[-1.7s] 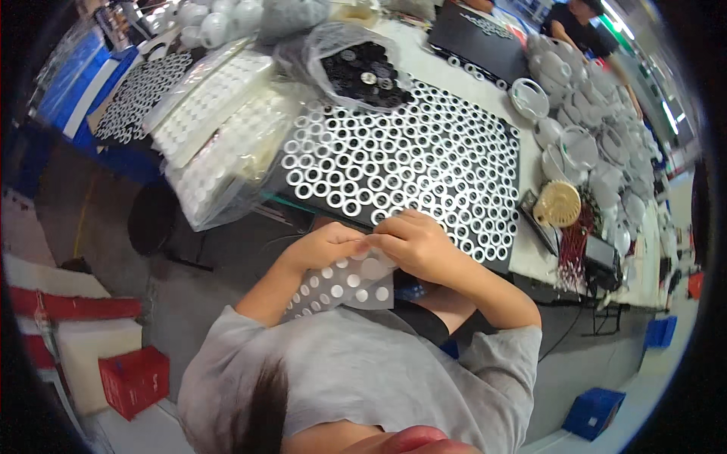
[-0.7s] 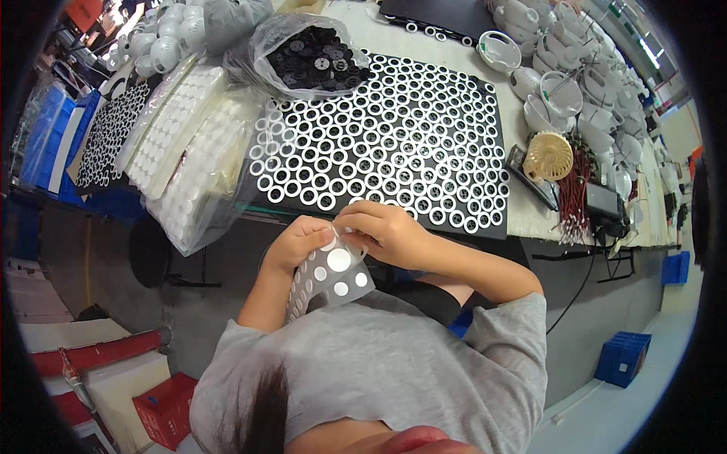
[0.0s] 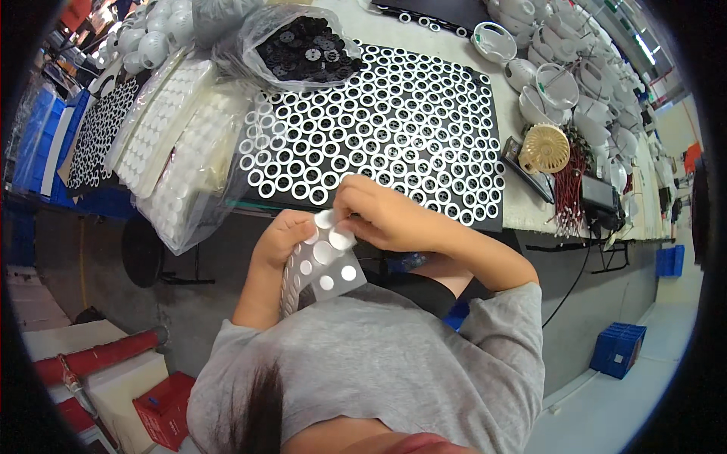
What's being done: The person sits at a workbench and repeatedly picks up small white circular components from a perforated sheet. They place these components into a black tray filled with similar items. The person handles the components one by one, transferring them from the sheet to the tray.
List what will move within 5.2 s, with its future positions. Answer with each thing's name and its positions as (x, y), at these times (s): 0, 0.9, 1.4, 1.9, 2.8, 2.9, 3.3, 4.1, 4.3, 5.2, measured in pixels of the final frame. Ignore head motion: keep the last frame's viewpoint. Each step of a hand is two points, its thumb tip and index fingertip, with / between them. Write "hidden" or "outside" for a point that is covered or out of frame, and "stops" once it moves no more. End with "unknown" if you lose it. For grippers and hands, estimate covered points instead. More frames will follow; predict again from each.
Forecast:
translucent sheet with white dots: (321, 261) (325, 269) (325, 271) (329, 265) (331, 276) (331, 275) (333, 274) (338, 269) (340, 267) (334, 273)
white ring sticker: (325, 219) (334, 236) (341, 227) (430, 100) hidden hidden hidden hidden hidden hidden
white ring sticker: hidden hidden hidden hidden hidden hidden hidden (344, 235) (359, 230) (348, 238)
left hand: (313, 223)/(328, 233) (344, 240)/(346, 242) (338, 235)/(338, 242) (329, 230)/(328, 242) (338, 247)/(335, 257) (338, 246)/(335, 257) (341, 243)/(336, 245) (351, 239)/(357, 238) (352, 246)/(346, 241) (338, 251)/(335, 251)
right hand: (347, 225)/(345, 216) (353, 227)/(345, 221) (352, 223)/(347, 218) (431, 99)/(429, 100) (487, 82)/(492, 87) (487, 82)/(493, 87) (489, 77)/(498, 82) (360, 240)/(347, 225) (373, 230)/(358, 215) (363, 236)/(357, 226)

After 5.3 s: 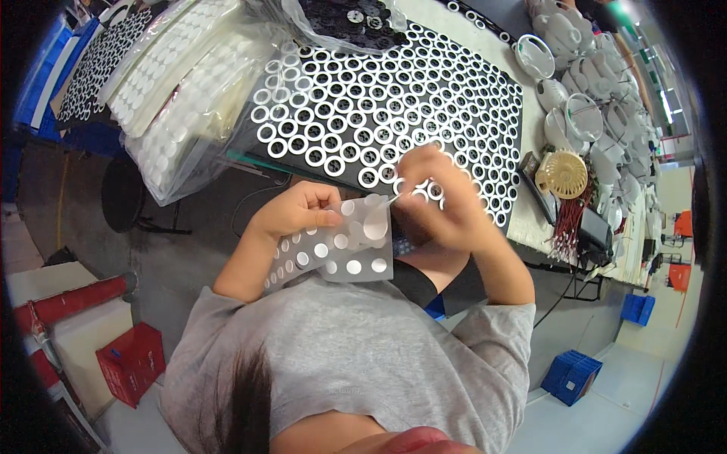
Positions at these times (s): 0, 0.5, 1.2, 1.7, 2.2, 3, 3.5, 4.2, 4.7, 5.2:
translucent sheet with white dots: (338, 244) (333, 253) (333, 249) (333, 248) (336, 253) (342, 282) (353, 278) (359, 273) (367, 273) (367, 285)
white ring sticker: (395, 197) (514, 75) hidden hidden hidden hidden hidden hidden hidden hidden
left hand: (340, 221)/(337, 221) (332, 232)/(330, 229) (333, 231)/(331, 228) (334, 231)/(332, 228) (339, 235)/(337, 233) (368, 258)/(367, 244) (370, 259)/(363, 255) (366, 265)/(358, 247) (364, 270)/(383, 238) (388, 279)/(398, 241)
right hand: (408, 194)/(411, 183) (518, 73)/(517, 77) (513, 78)/(515, 82) (515, 76)/(517, 77) (510, 74)/(510, 70) (372, 266)/(371, 245) (396, 260)/(398, 243) (412, 251)/(413, 243) (402, 248)/(402, 242) (392, 244)/(390, 234)

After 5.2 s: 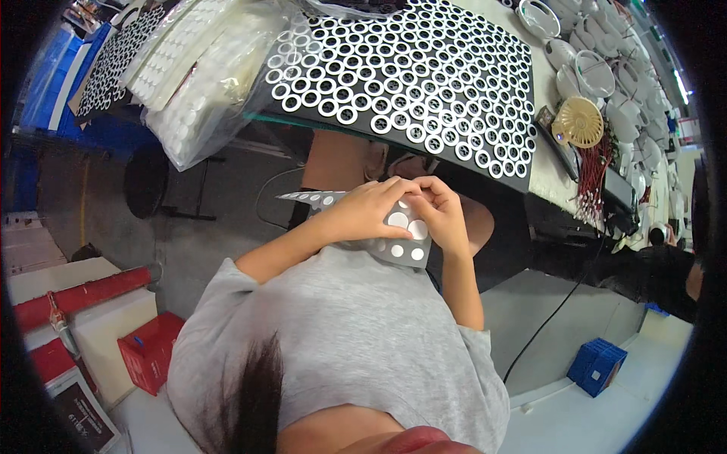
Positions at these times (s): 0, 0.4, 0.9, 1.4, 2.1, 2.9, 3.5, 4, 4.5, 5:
translucent sheet with white dots: (386, 241) (368, 236) (357, 228) (236, 201) (225, 164) (228, 170) (226, 173) (228, 173) (229, 168) (222, 168)
black plastic disc: hidden hidden hidden hidden hidden hidden hidden (390, 2) (263, 100) hidden
left hand: (408, 233)/(416, 193) (398, 226)/(403, 197) (379, 200)/(369, 201) (218, 137)/(238, 122) (169, 100)/(197, 79) (177, 106)/(199, 84) (177, 112)/(198, 89) (182, 110)/(201, 88) (170, 110)/(203, 81) (171, 112)/(198, 81)
right hand: (410, 196)/(408, 187) (409, 198)/(408, 187) (393, 197)/(395, 186) (370, 7)/outside outside (291, 66)/(291, 62) (394, 3)/outside (392, 4)/outside (269, 102)/(267, 94) (271, 105)/(261, 99)

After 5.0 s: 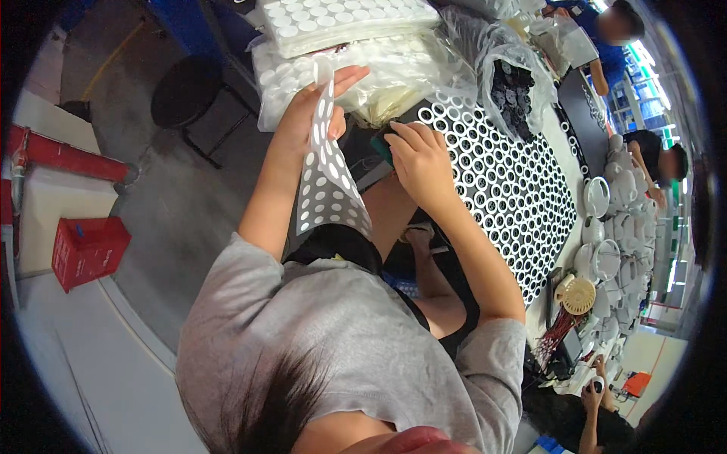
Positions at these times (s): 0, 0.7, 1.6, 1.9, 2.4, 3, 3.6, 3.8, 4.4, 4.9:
translucent sheet with white dots: (326, 176) (384, 203) (341, 248) (337, 257) (336, 256) (357, 247) (391, 244) (397, 240) (398, 244) (384, 249)
white ring sticker: hidden (407, 159) hidden hidden hidden hidden (413, 209) (414, 206) (412, 212) (395, 211)
left hand: (319, 83)/(356, 72) (385, 163)/(384, 156) (351, 196)/(346, 198) (340, 197)/(342, 203) (334, 207)/(324, 212) (369, 223)/(372, 218) (397, 220)/(401, 218) (401, 218)/(405, 216) (399, 224)/(404, 218) (388, 223)/(390, 222)
right hand: (399, 150)/(395, 138) (420, 179)/(420, 152) (386, 213)/(385, 207) (378, 221)/(374, 209) (372, 226)/(367, 216) (395, 228)/(390, 211) (417, 216)/(428, 201) (422, 216)/(432, 205) (423, 226)/(426, 214) (408, 228)/(408, 212)

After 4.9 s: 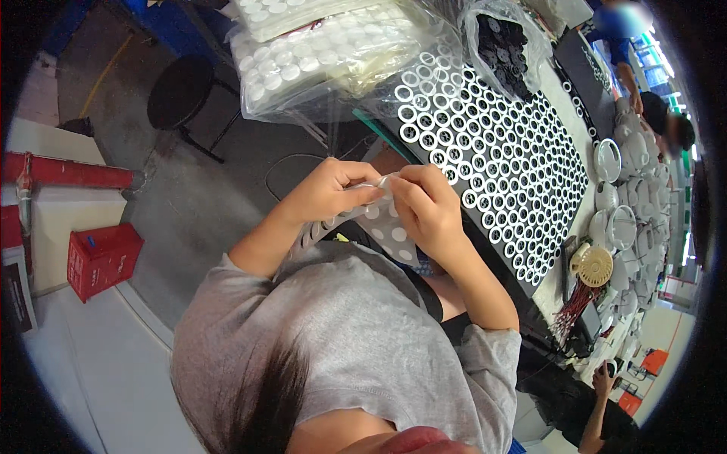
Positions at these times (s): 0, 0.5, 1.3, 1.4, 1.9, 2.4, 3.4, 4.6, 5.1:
translucent sheet with white dots: (375, 221) (374, 217) (387, 230) (387, 225) (384, 221) (383, 236) (380, 239) (319, 144) (339, 151)
white ring sticker: (384, 180) (386, 181) (396, 200) (396, 195) (395, 196) (394, 197) (389, 212) (379, 94) (382, 89)
left hand: (377, 194)/(381, 193) (377, 193)/(376, 192) (390, 207)/(386, 201) (391, 204)/(385, 199) (394, 197)/(387, 195) (390, 204)/(379, 206) (393, 202)/(382, 209) (314, 58)/(323, 82) (359, 95)/(361, 111)
right hand: (399, 197)/(396, 179) (395, 193)/(400, 179) (403, 207)/(405, 194) (405, 203)/(407, 189) (409, 201)/(407, 185) (399, 210)/(396, 201) (399, 213)/(407, 203) (394, 93)/(396, 93) (393, 84)/(401, 87)

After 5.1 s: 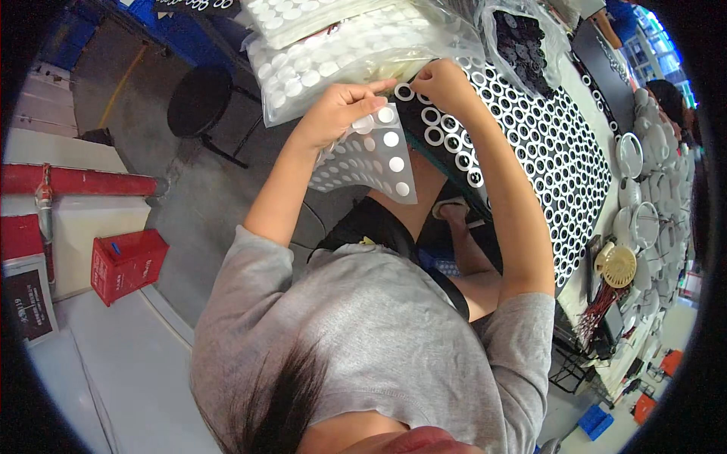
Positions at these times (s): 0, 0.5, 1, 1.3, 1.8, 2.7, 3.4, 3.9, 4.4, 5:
translucent sheet with white dots: (363, 157) (372, 155) (386, 174) (395, 186) (399, 192) (410, 196) (406, 224) (400, 230) (410, 228) (360, 139)
white ring sticker: (362, 123) (366, 126) (380, 148) (396, 143) (411, 149) (402, 157) (392, 186) (410, 183) (428, 180) (431, 134)
left hand: (381, 99)/(384, 115) (387, 101)/(388, 113) (399, 125)/(395, 132) (402, 155)/(402, 146) (409, 162)/(404, 161) (404, 172)/(397, 171) (389, 193)/(382, 192) (390, 176)/(406, 181) (405, 184)/(397, 201) (312, 78)/(324, 75)
right hand: (414, 86)/(422, 88) (410, 88)/(415, 83) (408, 145)/(407, 115) (427, 142)/(425, 120) (432, 165)/(427, 144) (421, 174)/(422, 158) (408, 192)/(412, 184) (409, 207)/(414, 186) (438, 211)/(443, 198) (435, 131)/(436, 127)

